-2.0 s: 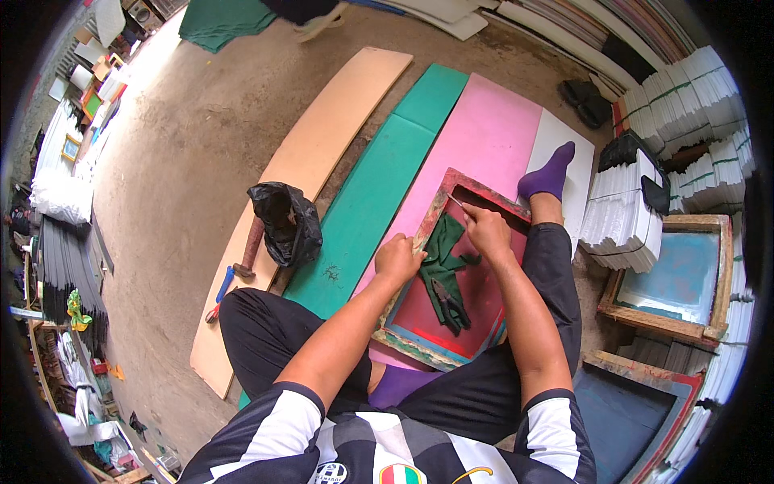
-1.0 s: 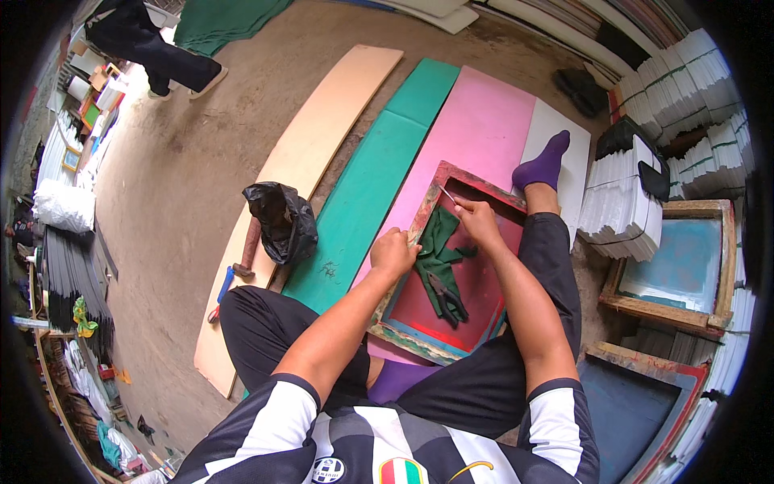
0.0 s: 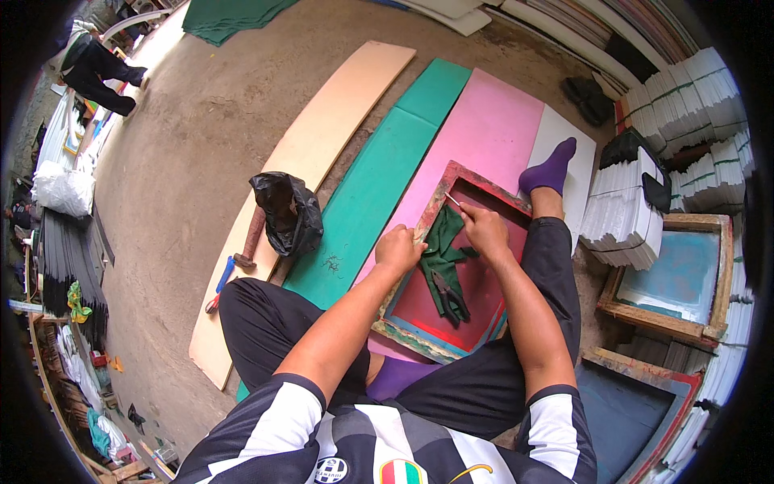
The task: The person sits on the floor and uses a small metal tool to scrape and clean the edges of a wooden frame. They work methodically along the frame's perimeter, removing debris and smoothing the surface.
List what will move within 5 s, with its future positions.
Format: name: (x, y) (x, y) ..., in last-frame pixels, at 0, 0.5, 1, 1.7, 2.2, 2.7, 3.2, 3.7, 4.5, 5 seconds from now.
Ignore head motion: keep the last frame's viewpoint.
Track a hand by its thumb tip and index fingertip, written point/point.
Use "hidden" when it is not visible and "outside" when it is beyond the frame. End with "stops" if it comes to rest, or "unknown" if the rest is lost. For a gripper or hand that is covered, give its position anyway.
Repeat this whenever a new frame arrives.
small metal scraping tool with red handle: (458, 204) (457, 206) (459, 204) (456, 213) (456, 215) (453, 219) (451, 221) (452, 221) (455, 217) (464, 191)
left hand: (425, 246)/(411, 240) (424, 245)/(409, 241) (429, 245)/(414, 239) (425, 246)/(411, 241) (427, 247)/(410, 241) (426, 246)/(412, 241) (426, 247)/(412, 241) (426, 248)/(412, 241) (424, 248)/(409, 241) (432, 230)/(420, 222)
right hand: (464, 214)/(464, 204) (461, 214)/(460, 203) (465, 206)/(464, 195) (462, 222)/(459, 213) (456, 222)/(457, 211) (458, 226)/(456, 217) (458, 231)/(456, 222) (455, 234)/(453, 226) (463, 221)/(458, 218) (471, 201)/(469, 191)

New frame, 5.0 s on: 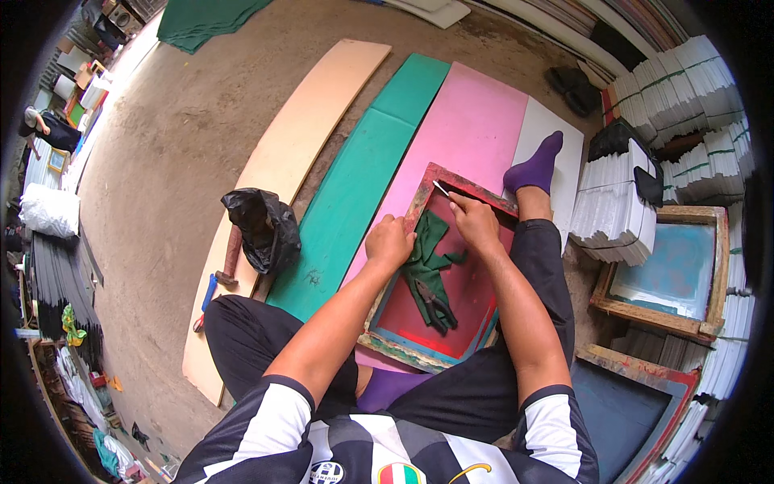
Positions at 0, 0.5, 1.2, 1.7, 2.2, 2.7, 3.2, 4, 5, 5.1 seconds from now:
left hand: (414, 235)/(402, 228) (415, 237)/(404, 228) (416, 237)/(404, 228) (417, 236)/(406, 227) (416, 237)/(405, 227) (418, 230)/(406, 223) (419, 230)/(405, 224) (416, 230)/(404, 226) (428, 213)/(417, 206) (429, 214)/(417, 206)

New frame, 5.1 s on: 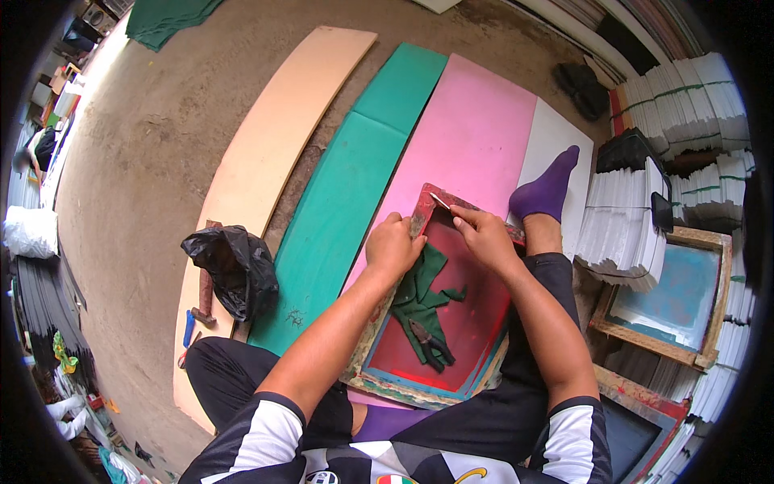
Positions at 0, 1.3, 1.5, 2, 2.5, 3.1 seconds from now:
red wooden screen-printing frame: (441, 300) (442, 304) (440, 306) (450, 306) (448, 303) (431, 261)
small metal scraping tool with red handle: (445, 206) (450, 222) (454, 241) (442, 304) (499, 316) (512, 269)
left hand: (422, 239)/(408, 229) (423, 242)/(405, 224) (399, 285)/(378, 258) (378, 334)/(362, 328) (370, 334)/(352, 322) (374, 326)/(357, 319)
right hand: (458, 221)/(454, 207) (459, 236)/(458, 222) (452, 257)/(460, 238) (433, 324)/(446, 318) (491, 332)/(504, 321) (507, 280)/(520, 262)

